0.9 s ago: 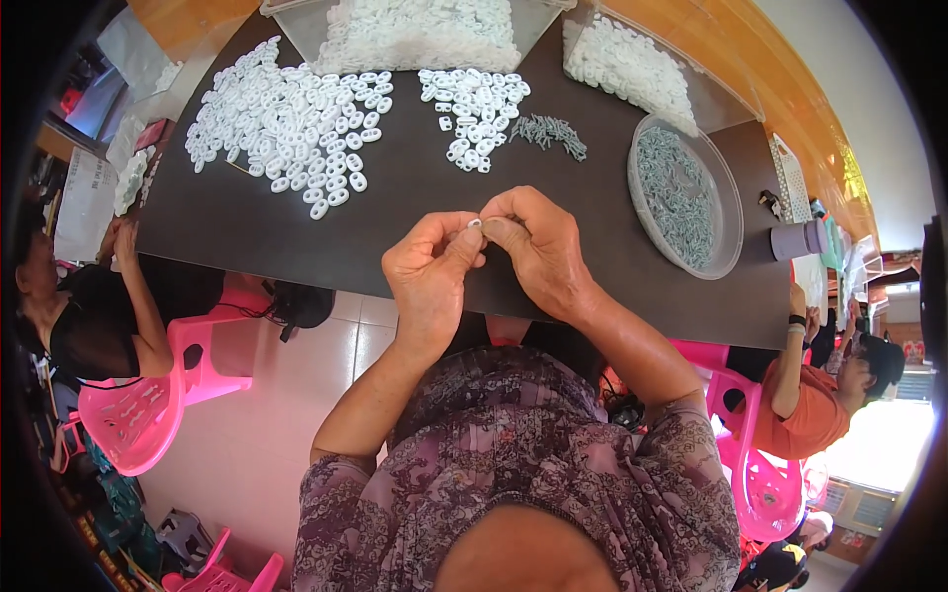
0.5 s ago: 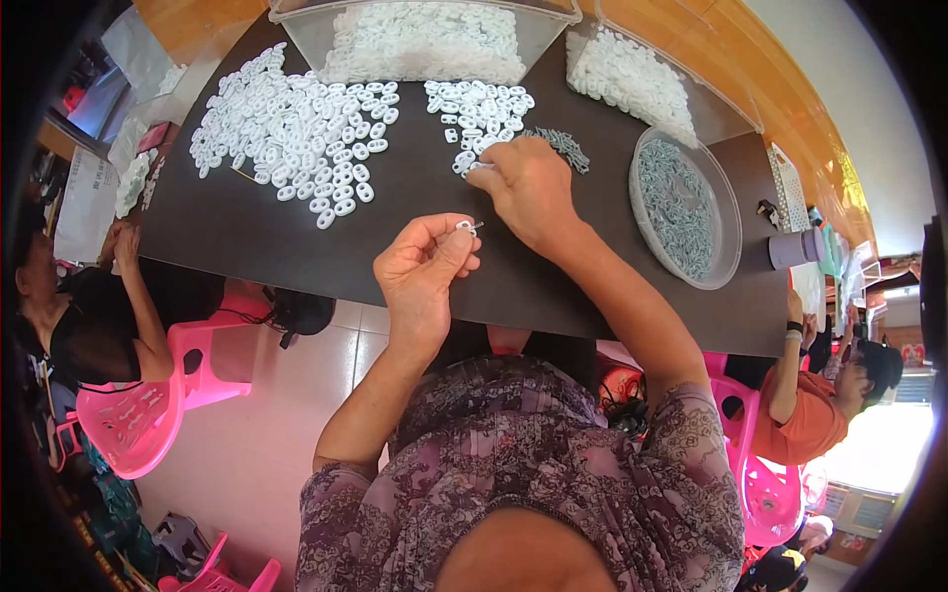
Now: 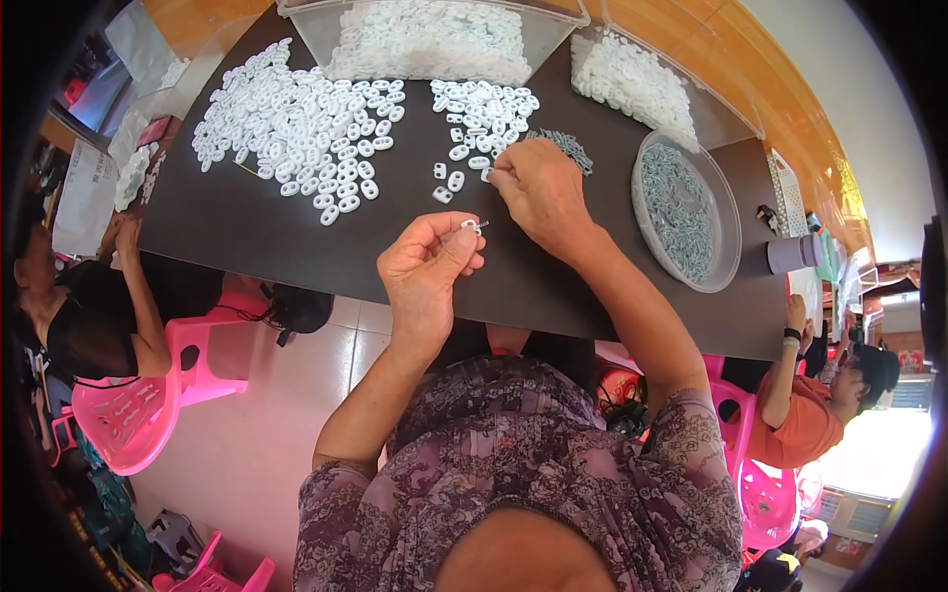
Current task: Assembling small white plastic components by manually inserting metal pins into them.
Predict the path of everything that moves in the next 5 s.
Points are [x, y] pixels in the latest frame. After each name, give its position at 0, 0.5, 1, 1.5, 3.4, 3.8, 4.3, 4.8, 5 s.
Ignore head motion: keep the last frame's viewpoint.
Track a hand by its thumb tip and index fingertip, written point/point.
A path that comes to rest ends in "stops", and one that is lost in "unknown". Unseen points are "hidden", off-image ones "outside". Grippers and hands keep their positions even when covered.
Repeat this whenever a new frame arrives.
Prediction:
white plastic two-hole insert: [471, 226] [484, 265] [472, 257] [483, 235] [496, 248] [493, 244] [496, 243] [489, 240] hidden
small metal pin: [484, 223] [498, 265] [486, 255] [497, 234] hidden hidden hidden hidden hidden
white oval plastic shell: [456, 181] [450, 184] [471, 189] [510, 238] [519, 239] [513, 239] [513, 238] [507, 236] [506, 233]
left hand: [469, 228]/[472, 220] [484, 265]/[489, 257] [471, 259]/[475, 247] [482, 236]/[486, 227] [501, 252]/[500, 235] [501, 249]/[496, 229] [503, 245]/[495, 211] [492, 241]/[486, 210] [486, 237]/[484, 210]
right hand: [499, 173]/[507, 171] [469, 187]/[468, 173] [476, 195]/[481, 184] [514, 241]/[511, 228] [525, 236]/[515, 221] [520, 240]/[514, 225] [523, 241]/[511, 224] [512, 253]/[506, 225] [507, 258]/[505, 222]

